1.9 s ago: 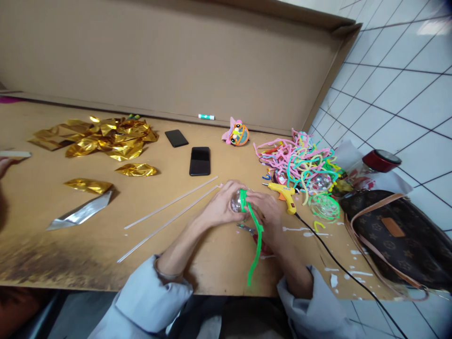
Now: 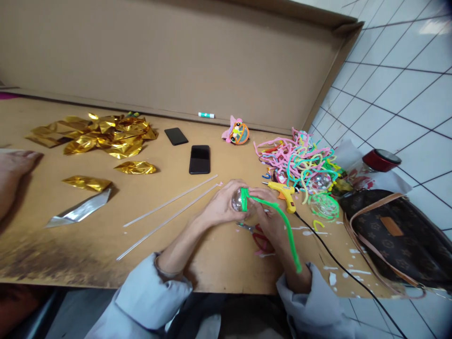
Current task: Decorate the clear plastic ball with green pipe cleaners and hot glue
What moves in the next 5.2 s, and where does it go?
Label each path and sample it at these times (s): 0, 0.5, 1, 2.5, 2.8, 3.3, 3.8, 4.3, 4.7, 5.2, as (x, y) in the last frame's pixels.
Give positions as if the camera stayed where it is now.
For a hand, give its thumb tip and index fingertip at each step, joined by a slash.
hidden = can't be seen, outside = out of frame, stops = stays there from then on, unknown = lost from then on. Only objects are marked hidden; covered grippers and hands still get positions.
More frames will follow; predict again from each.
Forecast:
green pipe cleaner: (281, 214) (256, 195) (233, 197) (236, 193) (231, 197) (227, 196) stops
yellow hot glue gun: (284, 192) (280, 187) (281, 188) (269, 178) stops
left hand: (246, 214)/(249, 190) (244, 203)/(239, 182) (241, 196)/(235, 180) (243, 198)/(239, 181) (242, 201)/(238, 182) stops
right hand: (253, 199)/(246, 198) (279, 180)/(274, 177) (281, 188)/(289, 189) (270, 188)/(275, 180) (271, 188)/(274, 181) stops

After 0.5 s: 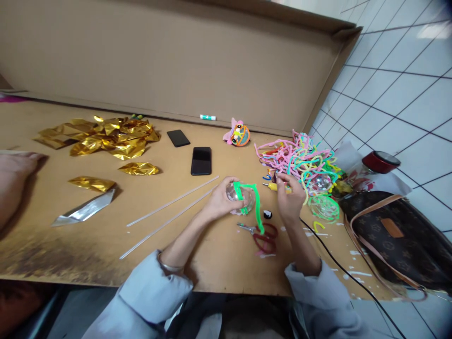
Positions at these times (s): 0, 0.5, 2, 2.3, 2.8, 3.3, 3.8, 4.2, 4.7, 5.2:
green pipe cleaner: (256, 196) (234, 198) (237, 194) (232, 198) (228, 197) stops
yellow hot glue gun: (280, 188) (281, 189) (269, 180) stops
right hand: (279, 181)/(275, 178) (281, 190)/(289, 191) (270, 189)/(275, 181) (271, 190)/(274, 182) (271, 189)/(274, 183) stops

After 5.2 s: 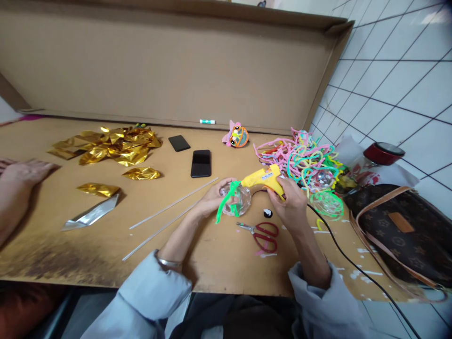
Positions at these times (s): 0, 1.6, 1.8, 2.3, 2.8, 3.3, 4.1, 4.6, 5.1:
green pipe cleaner: (226, 197) (228, 197) (227, 196) (229, 199) (228, 194) (236, 196) (261, 183) (269, 180) (268, 181)
yellow hot glue gun: (266, 177) (272, 176) (268, 171) (277, 181) (276, 182) (281, 193) (281, 193) hidden hidden
right hand: (269, 189)/(271, 183) (271, 182)/(272, 184) (267, 178)/(269, 180) (280, 189)/(287, 183) (274, 184)/(282, 179) (284, 171)/(280, 170) (250, 182)/(242, 175) (260, 177)/(249, 185) (256, 181)/(246, 191)

